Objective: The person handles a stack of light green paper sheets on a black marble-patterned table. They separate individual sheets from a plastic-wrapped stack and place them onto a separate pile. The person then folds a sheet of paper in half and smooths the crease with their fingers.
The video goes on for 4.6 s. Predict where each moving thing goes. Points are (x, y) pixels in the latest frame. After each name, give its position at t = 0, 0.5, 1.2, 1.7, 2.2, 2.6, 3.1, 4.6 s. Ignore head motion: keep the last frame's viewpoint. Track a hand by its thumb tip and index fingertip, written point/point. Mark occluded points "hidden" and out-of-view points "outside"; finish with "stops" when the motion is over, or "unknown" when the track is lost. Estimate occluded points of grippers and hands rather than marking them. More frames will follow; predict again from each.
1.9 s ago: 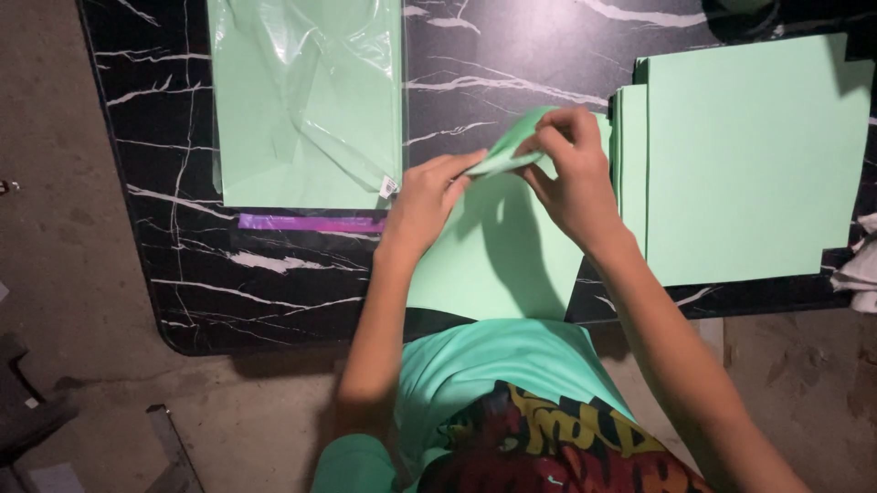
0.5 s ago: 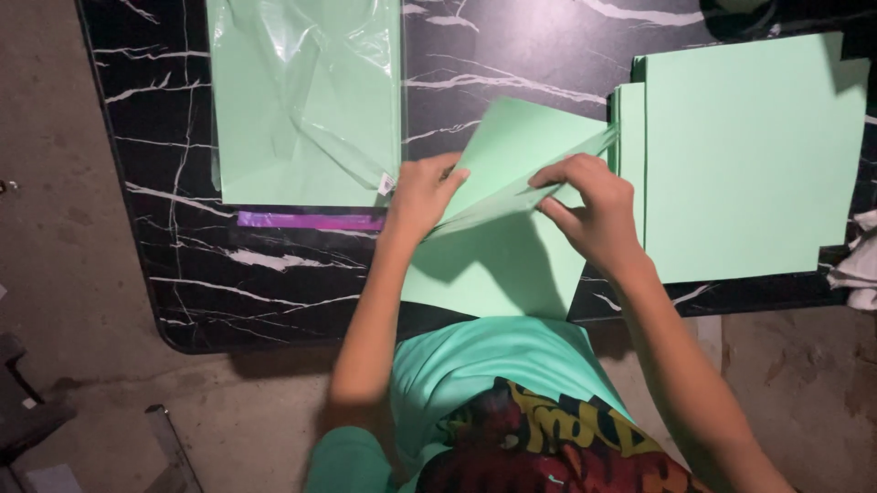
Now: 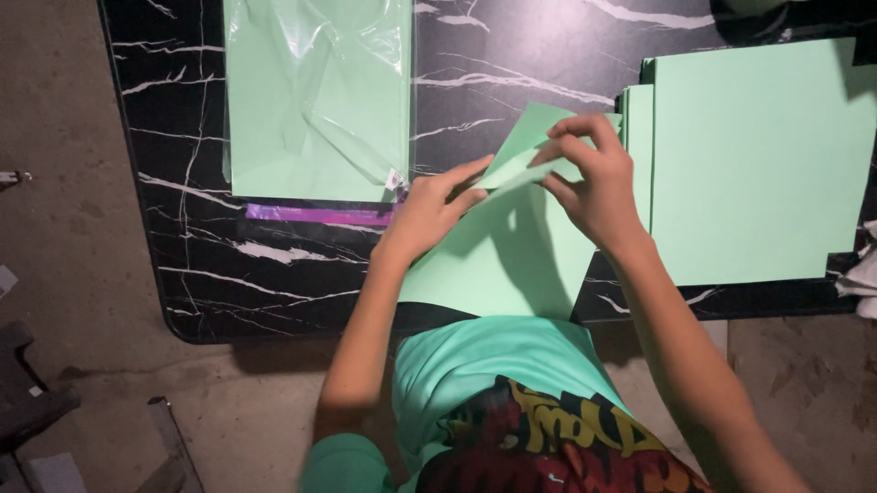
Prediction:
left hand: (473, 196)/(488, 150) (484, 169)/(477, 159) (504, 169)/(488, 150) (462, 196)/(492, 150) (456, 195)/(485, 132) (506, 208)/(495, 137) (479, 153)/(480, 116) (477, 196)/(509, 154)
right hand: (534, 179)/(539, 156) (558, 199)/(550, 165) (570, 225)/(558, 203) (536, 185)/(537, 132) (521, 185)/(516, 148) (575, 209)/(558, 191) (562, 216)/(563, 201) (524, 194)/(525, 143)

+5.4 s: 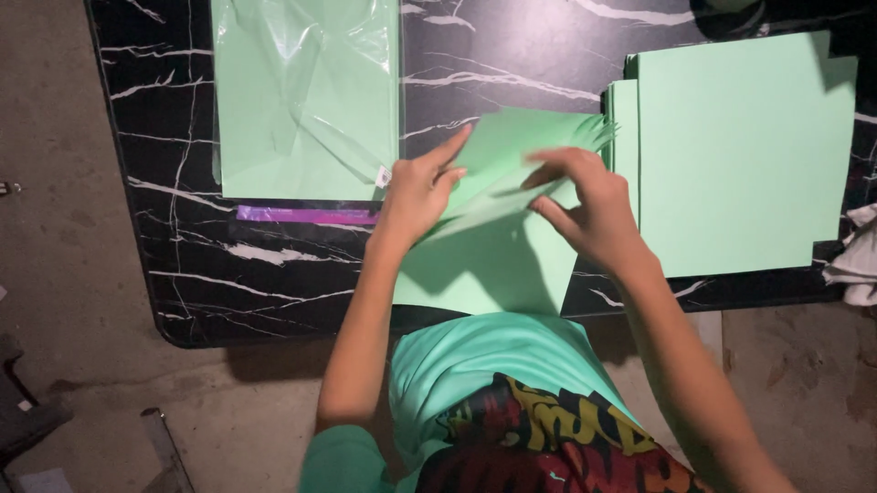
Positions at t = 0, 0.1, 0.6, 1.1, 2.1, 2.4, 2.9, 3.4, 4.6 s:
sheaf of light green paper: (499, 216) (501, 217) (500, 218) (504, 219) (508, 214) (506, 219) (506, 224) (508, 221) (524, 234)
left hand: (460, 173)/(463, 122) (459, 184)/(472, 125) (491, 199)/(460, 106) (472, 176)/(449, 100) (486, 171)/(461, 104) (474, 178)/(441, 104) (467, 201)/(464, 121) (487, 207)/(476, 130) (478, 231)/(491, 193)
right hand: (529, 205)/(533, 178) (524, 196)/(529, 128) (536, 204)/(539, 186) (553, 204)/(550, 181) (554, 223)/(550, 210) (558, 209)/(557, 194) (546, 194)/(541, 180) (552, 210)/(545, 199) (537, 185)/(571, 137)

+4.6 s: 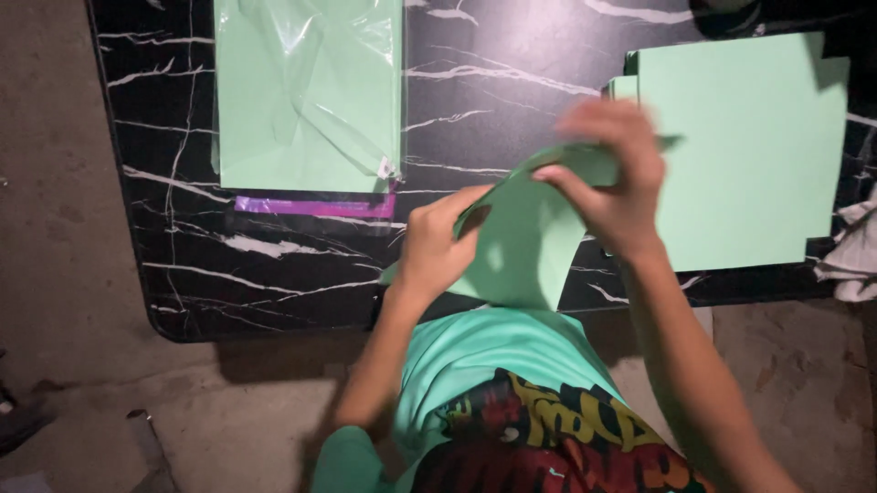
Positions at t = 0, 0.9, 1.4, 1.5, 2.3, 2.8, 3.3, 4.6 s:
sheaf of light green paper: (523, 223) (581, 154) (567, 137) (573, 156) (510, 218) (494, 211) stops
left hand: (477, 222)/(490, 183) (449, 185)/(426, 167) (467, 169)/(446, 131) (473, 173)/(444, 135) (467, 142)/(456, 119) (472, 148)/(467, 124) (438, 123)/(444, 105) (462, 142)/(453, 100)
right hand: (536, 175)/(570, 125) (636, 183)/(655, 163) (622, 169)/(623, 154) (626, 179)/(644, 153) (510, 147)/(514, 121) (501, 163)/(497, 143) (512, 159)/(523, 120) (532, 208)/(523, 192)

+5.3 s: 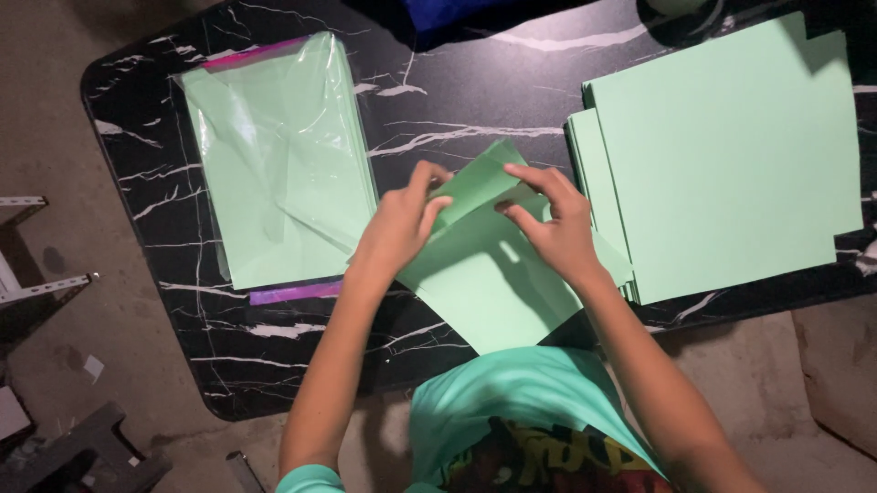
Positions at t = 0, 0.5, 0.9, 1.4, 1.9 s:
left hand: (441, 203)/(441, 169) (439, 179)/(436, 173) (451, 184)/(438, 179) (445, 187)/(452, 166) (452, 180)/(454, 167)
right hand: (505, 211)/(508, 167) (509, 211)/(512, 173) (508, 212)/(513, 176) (495, 198)/(506, 128) (531, 214)/(512, 195)

